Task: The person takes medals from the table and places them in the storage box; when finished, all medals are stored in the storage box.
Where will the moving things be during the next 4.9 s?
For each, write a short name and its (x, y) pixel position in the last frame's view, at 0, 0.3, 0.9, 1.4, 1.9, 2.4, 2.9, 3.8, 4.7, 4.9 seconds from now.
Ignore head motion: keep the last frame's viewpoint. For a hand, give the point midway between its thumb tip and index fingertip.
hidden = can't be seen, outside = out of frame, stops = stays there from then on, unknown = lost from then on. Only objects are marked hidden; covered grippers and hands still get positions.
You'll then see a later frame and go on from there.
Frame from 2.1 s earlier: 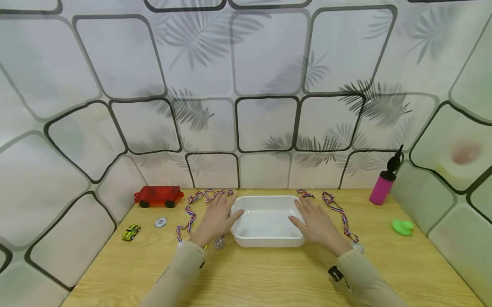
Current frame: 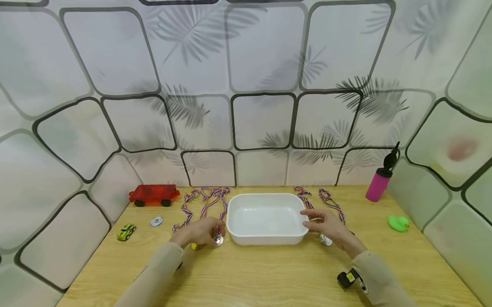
silver medal with striped ribbon: (218, 240) (220, 240) (216, 225) (215, 186) (214, 164) (218, 155) (232, 151) (264, 189) (285, 208) (288, 210)
left hand: (220, 241) (222, 241) (223, 220) (218, 182) (217, 161) (220, 152) (233, 149) (267, 188) (285, 205) (287, 209)

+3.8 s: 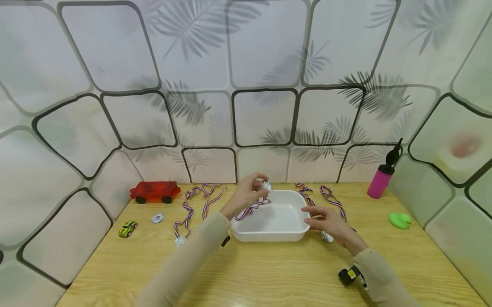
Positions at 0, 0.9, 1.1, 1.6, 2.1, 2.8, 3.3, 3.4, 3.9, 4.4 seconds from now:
silver medal with striped ribbon: (265, 187) (287, 205) (289, 208) (291, 216) (293, 219) stops
left hand: (269, 185) (286, 203) (289, 206) (288, 214) (288, 212) (284, 209) (258, 203) (251, 201) (228, 205) (210, 214)

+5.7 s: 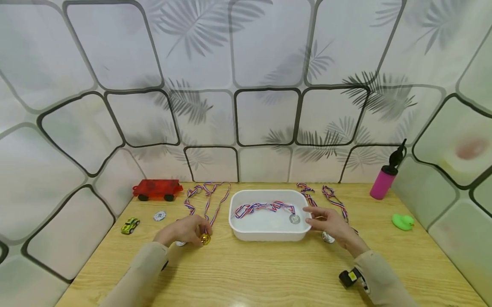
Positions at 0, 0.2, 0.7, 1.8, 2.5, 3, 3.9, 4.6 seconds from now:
gold medal with striped ribbon: (205, 239) (207, 238) (208, 239) (216, 203) (215, 178) (215, 157) (214, 128) (234, 139)
left hand: (206, 240) (208, 240) (209, 240) (217, 197) (215, 172) (215, 153) (214, 125) (233, 133)

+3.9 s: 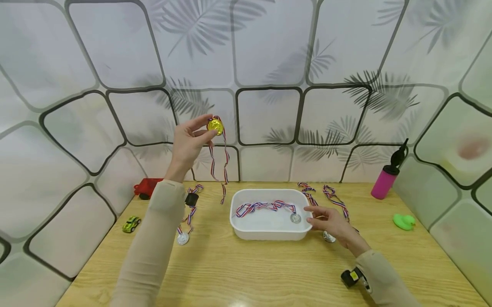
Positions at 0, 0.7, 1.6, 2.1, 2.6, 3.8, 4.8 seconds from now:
gold medal with striped ribbon: (215, 127) (235, 137) (265, 177) (280, 193) (283, 206) (284, 219) (283, 219)
left hand: (215, 124) (234, 132) (266, 172) (281, 191) (283, 206) (280, 218) (267, 207)

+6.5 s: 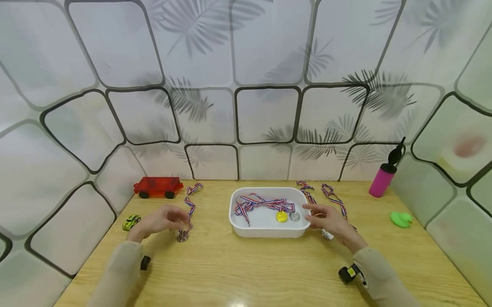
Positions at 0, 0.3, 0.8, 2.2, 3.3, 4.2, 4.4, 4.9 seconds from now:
silver medal with striped ribbon: (182, 236) (182, 237) (183, 235) (198, 186) (205, 146) (237, 152) (239, 162) (248, 177)
left hand: (187, 224) (184, 231) (186, 235) (199, 186) (206, 146) (236, 154) (239, 164) (249, 177)

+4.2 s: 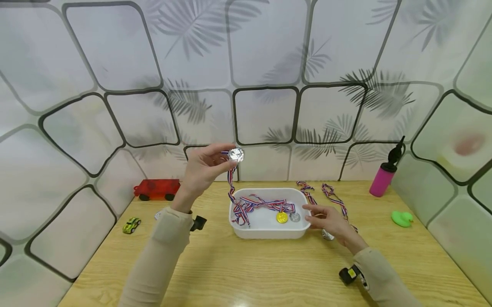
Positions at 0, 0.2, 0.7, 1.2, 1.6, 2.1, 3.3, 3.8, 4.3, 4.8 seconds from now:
silver medal with striped ribbon: (236, 155) (238, 164) (248, 179) (258, 185) (269, 196) (269, 214) stops
left hand: (235, 156) (239, 166) (249, 178) (260, 181) (270, 191) (270, 209) (265, 198) (249, 196) (231, 199) (229, 209)
right hand: (304, 211) (304, 211) (304, 211) (304, 211) (304, 211) (304, 211) (304, 212) (305, 211) (318, 211) (326, 225)

